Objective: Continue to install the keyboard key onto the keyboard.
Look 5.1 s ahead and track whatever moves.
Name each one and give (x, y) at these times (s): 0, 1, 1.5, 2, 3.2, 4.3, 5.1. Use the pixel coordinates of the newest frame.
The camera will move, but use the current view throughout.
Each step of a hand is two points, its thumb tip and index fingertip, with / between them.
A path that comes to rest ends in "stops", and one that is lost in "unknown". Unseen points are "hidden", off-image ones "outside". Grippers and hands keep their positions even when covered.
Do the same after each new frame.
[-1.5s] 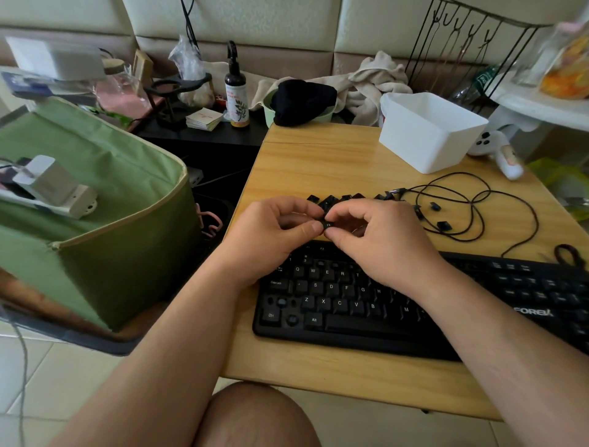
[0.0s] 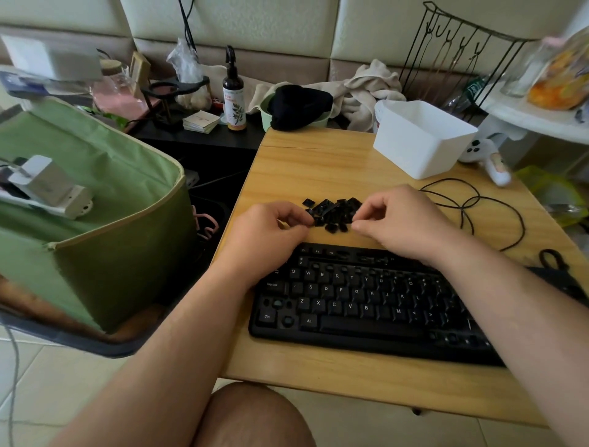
black keycap: hidden (318, 214) (317, 218) (316, 217) (331, 260) stops
black keycap: hidden hidden hidden hidden hidden (340, 223) (323, 220)
left hand: (305, 225)/(312, 222) (314, 223)/(315, 209) (316, 229)/(317, 211) (314, 226)/(315, 212) (337, 252)/(333, 231) (298, 216)/(307, 212) (319, 231)/(321, 212)
right hand: (350, 225)/(353, 227) (323, 203)/(316, 215) (321, 210)/(318, 218) (320, 221)/(317, 215) (330, 265)/(335, 262) (333, 227)/(345, 230) (333, 217)/(325, 213)

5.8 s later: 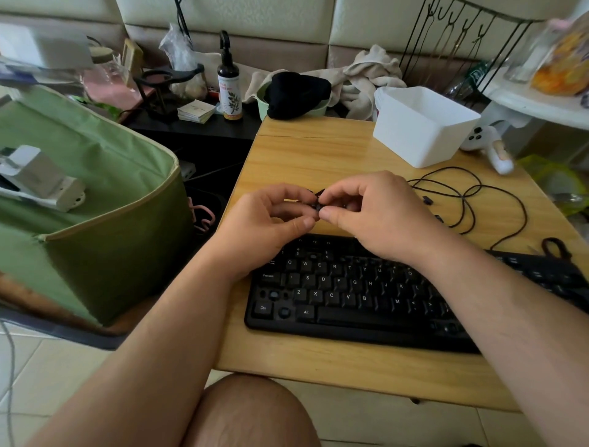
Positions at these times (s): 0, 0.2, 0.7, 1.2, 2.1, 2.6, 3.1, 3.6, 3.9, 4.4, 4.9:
black keycap: (318, 207) (345, 228) (340, 242) (339, 243) hidden hidden hidden hidden hidden hidden hidden
black keycap: hidden hidden hidden hidden (364, 219) (352, 191) (382, 186) (346, 174) (335, 186) (317, 242) (312, 247)
left hand: (312, 221)/(312, 200) (292, 212)/(304, 194) (323, 233)/(322, 230) (323, 233)/(321, 232) (310, 188)/(305, 185) (341, 195)/(349, 197) (378, 204)/(384, 192) (336, 184)/(337, 189) (321, 192)/(323, 202) (300, 224)/(296, 212) (313, 240)/(306, 222)
right hand: (321, 211)/(318, 204) (343, 229)/(344, 227) (338, 241)/(342, 243) (337, 247)/(341, 245) (368, 212)/(352, 193) (358, 204)/(351, 178) (392, 190)/(376, 166) (350, 181)/(344, 167) (337, 189)/(336, 191) (314, 251)/(315, 247) (313, 252)/(313, 258)

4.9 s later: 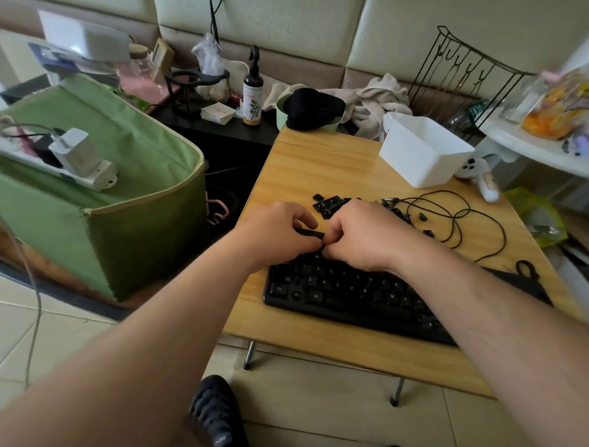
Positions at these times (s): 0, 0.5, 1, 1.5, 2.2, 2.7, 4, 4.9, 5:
left hand: (324, 240)/(318, 223) (326, 246)/(321, 223) (310, 237)/(318, 222) stops
right hand: (323, 250)/(323, 254) (330, 251)/(321, 254) (324, 246)/(315, 243) (323, 250)/(322, 247) (322, 250)/(317, 239) (320, 251)/(318, 245) (320, 254)/(324, 248) stops

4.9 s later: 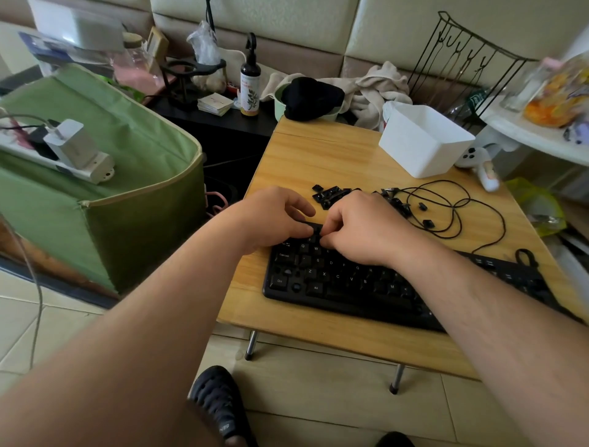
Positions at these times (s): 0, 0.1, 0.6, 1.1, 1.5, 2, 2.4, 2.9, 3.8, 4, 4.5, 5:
black keycap: hidden hidden hidden (362, 216) (358, 214) (361, 195) (359, 196) (369, 228) (379, 239) (379, 239) (374, 238) (372, 238)
left hand: (313, 229)/(315, 212) (313, 230)/(315, 213) (313, 230)/(316, 214) (335, 231)/(330, 212) (338, 199)/(340, 193) (355, 200)/(355, 189) (358, 197)/(355, 194) (337, 216)/(356, 206) (348, 221)/(349, 221) (358, 226)/(358, 225) (359, 229)/(362, 229) (361, 229)/(363, 229)
right hand: (322, 239)/(322, 240) (323, 238)/(322, 241) (326, 236)/(322, 239) (376, 213)/(370, 210) (360, 214)/(353, 212) (364, 196)/(357, 190) (361, 198)/(358, 195) (371, 228)/(367, 225) (378, 238)/(375, 239) (377, 243)/(382, 246) (381, 240)/(372, 238) (380, 239)/(374, 237)

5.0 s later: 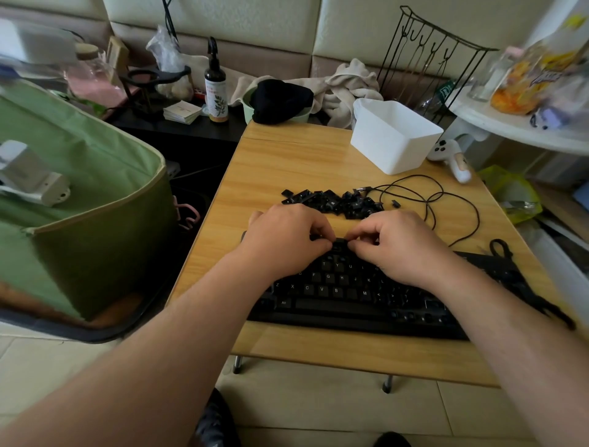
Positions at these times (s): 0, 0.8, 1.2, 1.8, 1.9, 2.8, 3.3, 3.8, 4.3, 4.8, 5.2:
black keycap: hidden hidden hidden (366, 231) (365, 230) (357, 199) (351, 201) (361, 198) (385, 242) (377, 246) (375, 248)
left hand: (330, 234)/(332, 234) (329, 234)/(333, 234) (328, 235)/(331, 235) (322, 226)/(316, 227) (321, 216)/(317, 218) (352, 217)/(346, 190) (349, 209)/(352, 195) (349, 208)/(359, 193) (336, 224)/(358, 216) (339, 231)/(351, 228) (337, 233)/(349, 232)
right hand: (350, 242)/(344, 241) (350, 245)/(351, 253) (344, 257)/(345, 263) (384, 219)/(376, 214) (365, 227)/(359, 224) (356, 202)/(351, 195) (353, 195)/(350, 196) (365, 198)/(358, 195) (384, 241)/(377, 240) (378, 244)/(374, 243) (376, 248)/(375, 253)

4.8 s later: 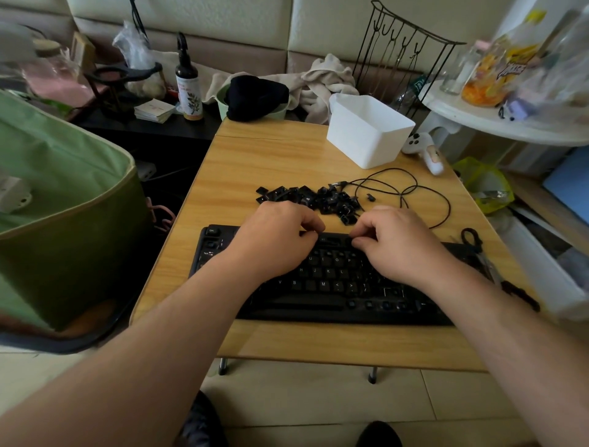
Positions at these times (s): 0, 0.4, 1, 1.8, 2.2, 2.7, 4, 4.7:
black keycap: (349, 219) (349, 219) (343, 216) (352, 199) (348, 205) (339, 211) (334, 239) (336, 241)
left hand: (313, 227)/(325, 223) (311, 228)/(323, 227) (315, 224)/(326, 225) (350, 211)/(356, 190) (343, 210)/(343, 199) (337, 221)/(337, 207) (297, 225)/(304, 224) (302, 221)/(307, 222)
right hand: (352, 237)/(349, 237) (351, 242)/(349, 247) (338, 219)/(347, 222) (358, 194)/(340, 203) (353, 201)/(350, 195) (344, 213)/(341, 207) (333, 238)/(334, 243) (347, 218)/(348, 209)

